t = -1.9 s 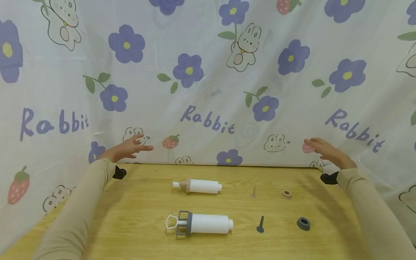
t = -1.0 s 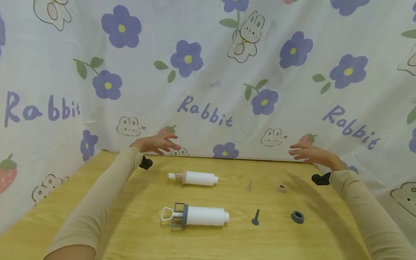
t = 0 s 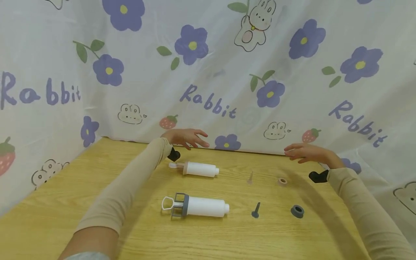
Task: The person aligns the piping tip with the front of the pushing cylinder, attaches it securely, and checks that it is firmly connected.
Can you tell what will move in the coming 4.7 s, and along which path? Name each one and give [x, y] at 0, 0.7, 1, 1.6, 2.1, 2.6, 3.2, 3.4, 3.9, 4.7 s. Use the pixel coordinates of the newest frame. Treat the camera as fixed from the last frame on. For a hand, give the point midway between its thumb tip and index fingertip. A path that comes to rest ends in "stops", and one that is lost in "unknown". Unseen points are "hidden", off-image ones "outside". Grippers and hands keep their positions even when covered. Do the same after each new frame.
pink piping tip: [250, 178] [250, 178] [250, 178] [250, 178] [250, 178] [252, 177] [254, 176] [253, 173] [247, 154] [243, 147]
pink coupler ring: [283, 182] [283, 182] [283, 182] [283, 182] [283, 182] [280, 181] [281, 175] [281, 168] [273, 155] [269, 145]
left hand: [202, 141] [225, 151] [233, 153] [248, 164] [251, 176] unknown
right hand: [279, 151] [275, 157] [274, 160] [275, 168] [271, 177] [272, 182] [273, 174] [272, 167] [264, 155] [262, 143]

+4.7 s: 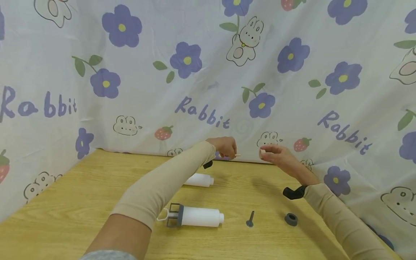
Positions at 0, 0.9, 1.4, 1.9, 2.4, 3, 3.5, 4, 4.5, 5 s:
pink piping tip: [237, 155] [248, 156] [252, 156] [254, 157] [256, 158] hidden hidden hidden hidden hidden
pink coupler ring: [262, 153] [250, 158] [251, 157] [251, 157] [252, 158] [253, 160] [253, 162] [255, 162] [254, 163] [252, 164]
left hand: [229, 158] [240, 157] [243, 155] [244, 156] [226, 151] [202, 145] [180, 148] [175, 163] [180, 177] [182, 169]
right hand: [255, 151] [243, 155] [243, 155] [244, 156] [245, 157] [246, 158] [246, 160] stops

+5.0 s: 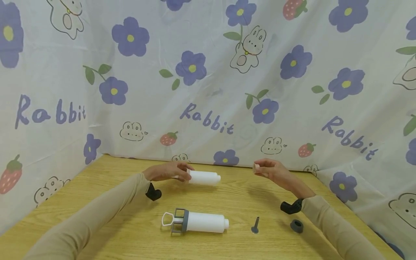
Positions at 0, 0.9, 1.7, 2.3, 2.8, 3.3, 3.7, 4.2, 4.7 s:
small white piping syringe with pink collar: [200, 178] [218, 167] [219, 165] [219, 165] [220, 168] [216, 164] [218, 167] [221, 166] [221, 164]
pink coupler ring: [256, 168] [239, 168] [240, 166] [240, 168] [242, 170] [237, 165] [239, 169] [240, 168] [241, 165]
left hand: [187, 173] [203, 163] [205, 162] [205, 162] [206, 163] [202, 160] [204, 163] [207, 164] [207, 162]
right hand: [249, 166] [231, 167] [233, 161] [233, 166] [234, 166] [235, 162] [231, 166] [233, 165] [233, 163]

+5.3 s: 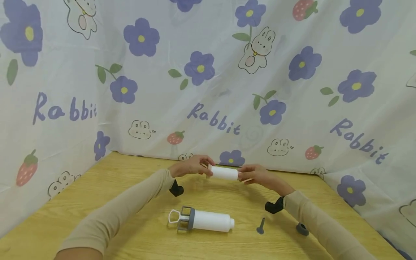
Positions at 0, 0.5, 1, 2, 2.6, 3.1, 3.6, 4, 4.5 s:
small white piping syringe with pink collar: [222, 173] [215, 179] [221, 179] stops
pink coupler ring: [240, 176] [233, 182] stops
gray piping tip: [261, 227] [261, 227] [261, 227] [261, 227] [261, 227] [261, 227] [261, 227] [263, 227] [263, 215]
gray coupler ring: [302, 230] [302, 230] [302, 230] [302, 230] [302, 230] [302, 230] [302, 230] [300, 227] [293, 209]
left hand: [208, 169] [203, 176] [201, 163] [216, 167] [240, 186] [257, 207] [261, 220] [260, 226] [259, 216]
right hand: [232, 173] [225, 179] [233, 170] [286, 180] [293, 203] [292, 216] [290, 223] [292, 226] [285, 208]

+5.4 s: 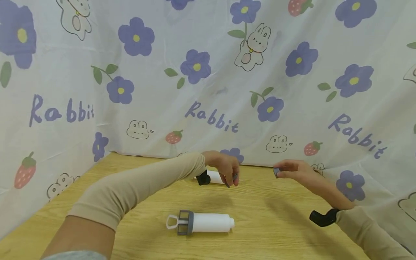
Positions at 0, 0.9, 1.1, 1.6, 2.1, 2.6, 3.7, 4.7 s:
large white piping syringe with gray collar: [206, 223] [206, 223] [206, 223] [206, 223] [206, 223] [206, 223] [203, 213] [209, 192]
gray piping tip: [233, 180] [239, 179] [242, 179] [247, 176] [249, 175] [250, 178] [249, 186] hidden
gray coupler ring: [276, 173] [246, 178] [244, 179] [248, 176] [250, 175] [250, 178] [249, 186] [239, 193]
left hand: [228, 184] [229, 179] [233, 180] [241, 175] [241, 170] [220, 182] [198, 210] [207, 193]
right hand: [268, 171] [240, 175] [238, 176] [242, 172] [246, 172] [245, 174] [244, 182] [232, 188]

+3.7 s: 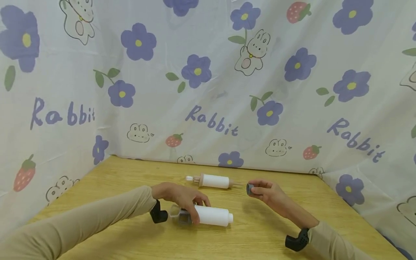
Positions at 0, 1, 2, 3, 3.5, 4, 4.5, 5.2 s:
large white piping syringe with gray collar: [206, 215] [213, 195] [215, 195] stops
gray coupler ring: [250, 189] [239, 196] [241, 196] [243, 193] stops
left hand: [198, 213] [207, 196] [209, 196] [211, 193] stops
right hand: [244, 185] [232, 191] [234, 195] [239, 183] [237, 190] [239, 184] [237, 191] [236, 189]

